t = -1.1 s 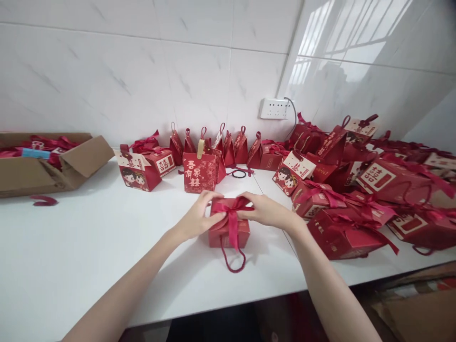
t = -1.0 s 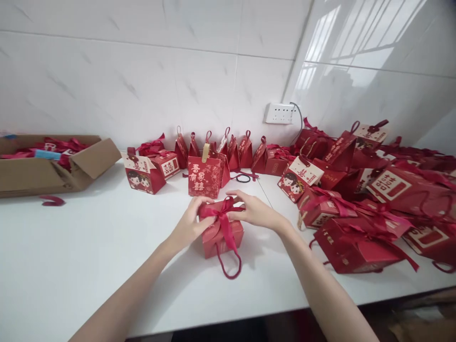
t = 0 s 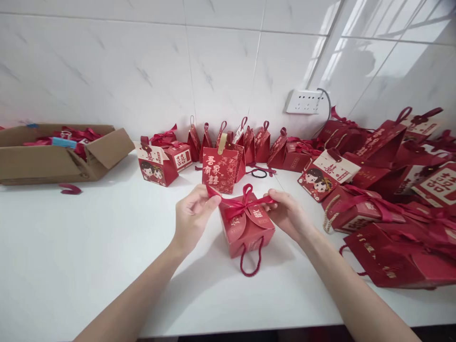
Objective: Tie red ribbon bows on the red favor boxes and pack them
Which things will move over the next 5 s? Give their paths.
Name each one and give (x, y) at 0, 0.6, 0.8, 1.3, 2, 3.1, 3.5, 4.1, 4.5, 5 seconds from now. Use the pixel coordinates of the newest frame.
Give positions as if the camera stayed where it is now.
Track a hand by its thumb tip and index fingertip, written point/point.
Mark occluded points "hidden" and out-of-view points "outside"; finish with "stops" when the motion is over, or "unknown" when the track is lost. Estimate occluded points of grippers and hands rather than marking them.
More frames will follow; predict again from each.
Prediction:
red favor box with cord handles: (247, 226) (242, 225) (244, 222) (243, 217) (246, 214) (247, 219) (248, 223) (248, 224) (244, 233) (244, 233)
red satin ribbon: (244, 206) (240, 202) (244, 203) (244, 200) (241, 200) (244, 206) (245, 207) (246, 210) (258, 207) (241, 161)
left hand: (219, 198)/(221, 203) (192, 186)/(188, 189) (172, 179)/(167, 185) (150, 185)/(145, 187) (160, 181)/(160, 182) (228, 211)/(217, 222) (222, 202)/(208, 213) (211, 206)/(196, 213) (198, 164)/(187, 176) (232, 141)/(246, 120)
right hand: (268, 192)/(276, 205) (307, 181)/(313, 195) (318, 181)/(321, 194) (331, 183)/(332, 195) (338, 181)/(334, 193) (259, 205)/(264, 206) (264, 207)/(273, 216) (274, 221)/(280, 226) (291, 164)/(287, 173) (257, 147)/(241, 140)

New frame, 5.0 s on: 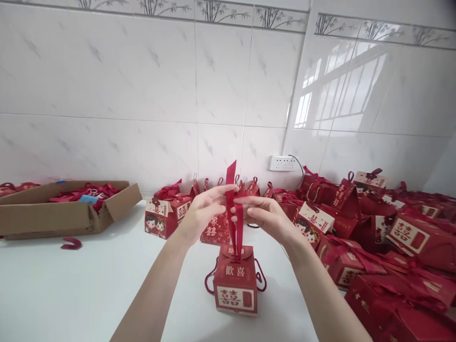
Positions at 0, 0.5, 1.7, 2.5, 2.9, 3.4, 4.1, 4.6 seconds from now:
red favor box with cord handles: (236, 280) (236, 280) (240, 278) (242, 291) (243, 290) (243, 287) (241, 282) (241, 282)
red satin ribbon: (235, 219) (254, 224) (239, 268) (246, 276) (249, 272) (249, 262) (244, 223) (248, 213)
left hand: (229, 205)/(237, 191) (221, 201)/(222, 190) (234, 266)/(237, 261) (239, 269)/(241, 266) (240, 268)/(240, 270) (237, 269)/(238, 270) (236, 232)/(235, 226) (230, 204)/(224, 204)
right hand: (245, 209)/(235, 203) (260, 199)/(253, 212) (245, 259)/(244, 266) (247, 265)/(250, 273) (252, 268)/(255, 273) (259, 252)/(268, 257) (253, 209)/(254, 218) (249, 205)/(254, 210)

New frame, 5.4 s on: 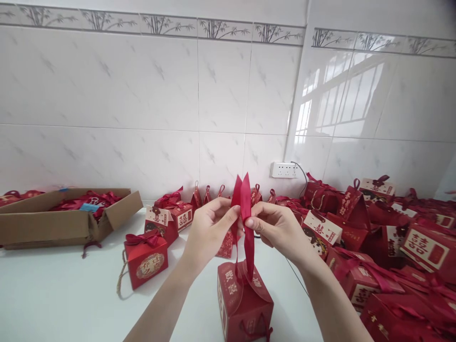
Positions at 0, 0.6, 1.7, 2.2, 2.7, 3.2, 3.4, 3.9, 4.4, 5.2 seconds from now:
red satin ribbon: (244, 217) (248, 231) (246, 216) (241, 213) (235, 221) (238, 220) (238, 223) (238, 228) (239, 225) (241, 276)
left hand: (241, 205)/(242, 209) (248, 226)/(240, 248) (244, 213)/(253, 210) (243, 206)/(241, 221) (236, 201)/(241, 206) (239, 205)/(244, 215) (239, 206)/(247, 214) (242, 210)/(253, 219) (239, 208)/(247, 217) (180, 289)/(181, 296)
right hand: (242, 222)/(248, 226) (244, 222)/(257, 229) (246, 217)/(254, 209) (242, 214)/(257, 191) (250, 232)/(241, 222) (243, 226)/(244, 213) (245, 230)/(244, 221) (243, 231)/(249, 234) (244, 230)/(237, 227) (313, 263)/(302, 267)

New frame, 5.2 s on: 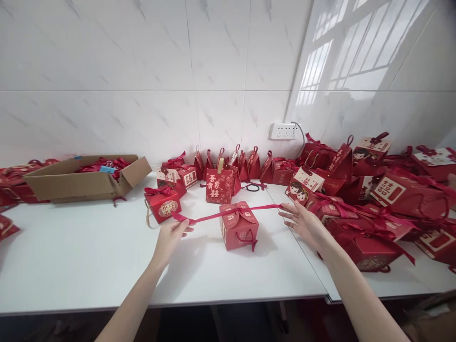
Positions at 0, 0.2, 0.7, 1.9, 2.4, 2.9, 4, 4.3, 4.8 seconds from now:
left hand: (191, 219)/(192, 224) (188, 225)/(186, 221) (227, 214)/(219, 225) (220, 223)/(215, 224) (230, 212)/(230, 211) (238, 207)/(230, 214) (238, 208)/(241, 215) stops
right hand: (291, 201)/(282, 205) (290, 208)/(288, 217) (247, 208)/(253, 222) (259, 206)/(258, 213) (243, 201)/(241, 211) (240, 207)/(237, 205) (241, 207)/(243, 203) (241, 207)/(237, 204) (243, 207)/(238, 206)

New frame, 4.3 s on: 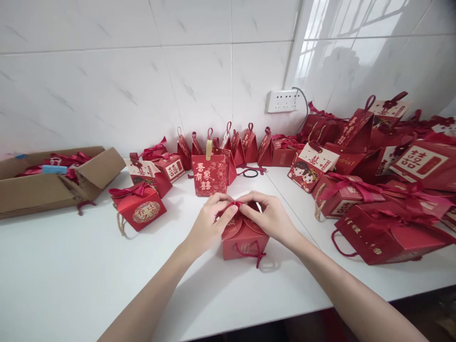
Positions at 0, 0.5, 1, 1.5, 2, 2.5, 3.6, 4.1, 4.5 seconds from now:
red satin ribbon: (237, 205) (239, 207) (239, 213) (237, 213) (237, 212) (239, 218) (237, 217) (238, 219) (239, 222)
left hand: (236, 206)/(239, 213) (236, 207)/(241, 214) (237, 207)/(239, 223) (232, 205)/(234, 222) (225, 204)/(226, 219) (225, 218)/(214, 228) (226, 221)/(214, 231) (222, 229)/(207, 234) (222, 231)/(206, 237)
right hand: (240, 205)/(234, 202) (242, 205)/(236, 204) (243, 207)/(236, 210) (242, 219)/(244, 218) (249, 209)/(244, 214) (263, 209)/(257, 218) (252, 212)/(261, 223) (260, 211)/(264, 224) (261, 213)/(263, 223)

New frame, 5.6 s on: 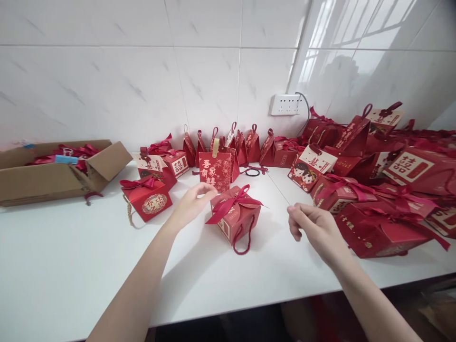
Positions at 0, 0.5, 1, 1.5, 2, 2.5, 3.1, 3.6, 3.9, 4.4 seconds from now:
red favor box with cord handles: (236, 215) (237, 214) (239, 203) (240, 198) (241, 196) (240, 196) (239, 199) (236, 198) stops
left hand: (217, 189)/(216, 192) (227, 200)/(227, 191) (227, 199)/(230, 197) (230, 200)/(224, 207) (235, 201)/(226, 207) (234, 208)/(221, 221) (234, 201)/(223, 177) (239, 201)/(222, 185) (238, 200)/(221, 185) (238, 196)/(221, 185)
right hand: (282, 208)/(290, 228) (253, 227)/(245, 180) (248, 224)/(251, 178) (248, 217)/(254, 177) (247, 216)/(256, 175) (247, 217)/(256, 175) (247, 220)/(252, 177) (256, 217)/(265, 173) (236, 223)/(247, 242) (232, 227)/(240, 235)

